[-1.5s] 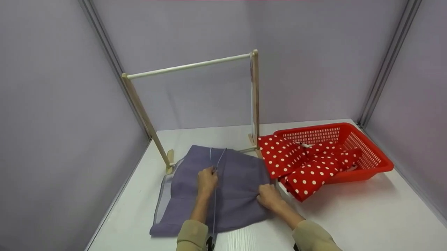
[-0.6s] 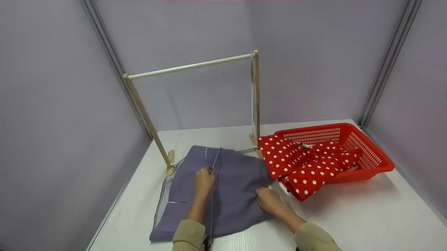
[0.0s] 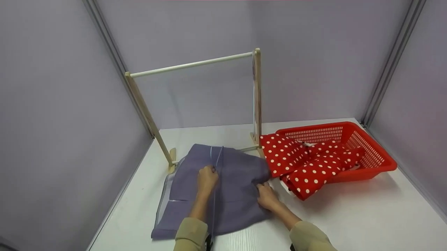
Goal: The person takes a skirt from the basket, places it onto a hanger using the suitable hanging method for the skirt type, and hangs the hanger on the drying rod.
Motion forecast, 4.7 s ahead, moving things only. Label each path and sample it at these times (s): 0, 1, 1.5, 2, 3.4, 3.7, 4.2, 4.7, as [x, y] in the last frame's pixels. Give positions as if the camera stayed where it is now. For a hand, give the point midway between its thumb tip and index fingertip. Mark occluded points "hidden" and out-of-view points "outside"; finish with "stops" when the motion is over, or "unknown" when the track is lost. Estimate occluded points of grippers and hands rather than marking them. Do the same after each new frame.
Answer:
purple skirt: [219, 190] [219, 190] [219, 185] [218, 175] [190, 157] [195, 153] [191, 147] [190, 154]
light blue wire hanger: [214, 183] [212, 180] [208, 169] [199, 158] [179, 116] [181, 110] [180, 111] [176, 117]
left hand: [213, 173] [210, 170] [206, 156] [197, 141] [171, 93] [173, 92] [175, 96] [171, 106]
right hand: [257, 194] [255, 194] [258, 197] [277, 178] [300, 179] stops

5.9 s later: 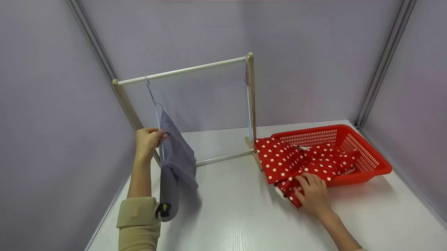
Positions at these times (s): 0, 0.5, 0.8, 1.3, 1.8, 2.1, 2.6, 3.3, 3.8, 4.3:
purple skirt: [176, 162] [168, 161] [164, 159] stops
light blue wire hanger: [159, 125] [153, 121] [146, 119] [146, 118] [146, 119] [146, 118] [147, 118] [147, 118] [148, 119] [143, 119]
left hand: [162, 132] [148, 130] [138, 130] [126, 138] [125, 140] [125, 141] [128, 141] [132, 142] stops

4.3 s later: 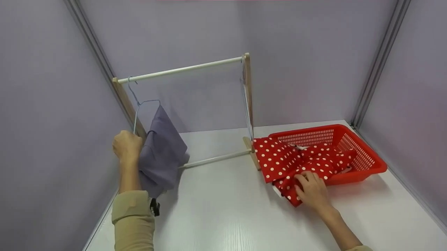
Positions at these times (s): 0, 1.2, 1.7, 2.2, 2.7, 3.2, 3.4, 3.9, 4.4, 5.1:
red skirt with white polka dots: [300, 163] [300, 163] [300, 163] [300, 163] [300, 163] [299, 159] [296, 157] [293, 158] [287, 159] [257, 164]
left hand: [131, 142] [162, 128] [250, 165] [303, 192] [298, 187] [287, 167] [279, 160] [263, 159] [239, 159] [197, 174]
right hand: [294, 182] [304, 183] [325, 178] [345, 178] [348, 179] [349, 179] [349, 180] [352, 177] [354, 177] [355, 177]

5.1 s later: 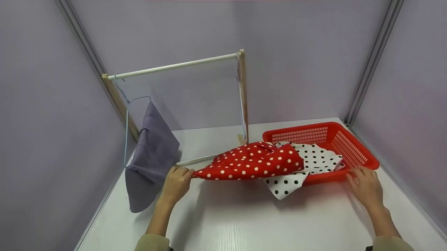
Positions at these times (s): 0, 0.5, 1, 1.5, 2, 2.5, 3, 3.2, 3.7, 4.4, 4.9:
red skirt with white polka dots: [251, 162] [244, 166] [231, 194] [232, 195] [231, 195] [229, 193] [228, 191] [222, 190] [214, 186] [217, 182] [211, 180]
left hand: [190, 173] [179, 180] [179, 190] [184, 186] [184, 187] [184, 189] [190, 185] [214, 190] [237, 202] [209, 174] [189, 161]
right hand: [348, 174] [349, 174] [348, 174] [347, 173] [288, 180] [258, 229] [252, 210] [248, 207] [245, 196] [250, 196] [245, 188]

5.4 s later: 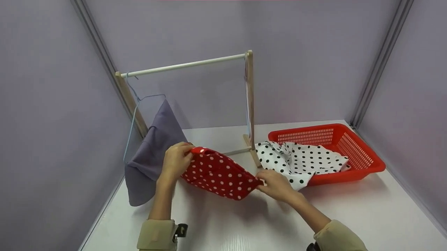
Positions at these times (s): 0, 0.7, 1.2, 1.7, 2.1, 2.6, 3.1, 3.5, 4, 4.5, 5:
red skirt with white polka dots: [218, 174] [218, 167] [214, 167] [208, 160] [221, 180] [232, 190] [228, 192] [228, 185] [229, 194] [226, 195] [224, 196]
left hand: [191, 150] [176, 148] [165, 125] [189, 98] [218, 124] [223, 158] [179, 209] [177, 180] [184, 197] [187, 194] [186, 194]
right hand: [255, 184] [262, 145] [248, 155] [238, 167] [240, 191] [257, 194] [258, 188] [264, 181] [267, 193] [265, 200] [263, 203]

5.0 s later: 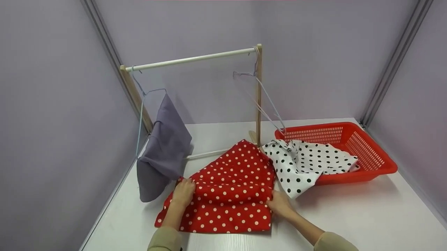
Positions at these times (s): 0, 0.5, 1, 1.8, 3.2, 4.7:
red skirt with white polka dots: [228, 192] [227, 195] [226, 195] [220, 193] [218, 191] [214, 202]
right hand: [267, 201] [267, 200] [263, 203] [259, 210] [257, 161] [246, 208]

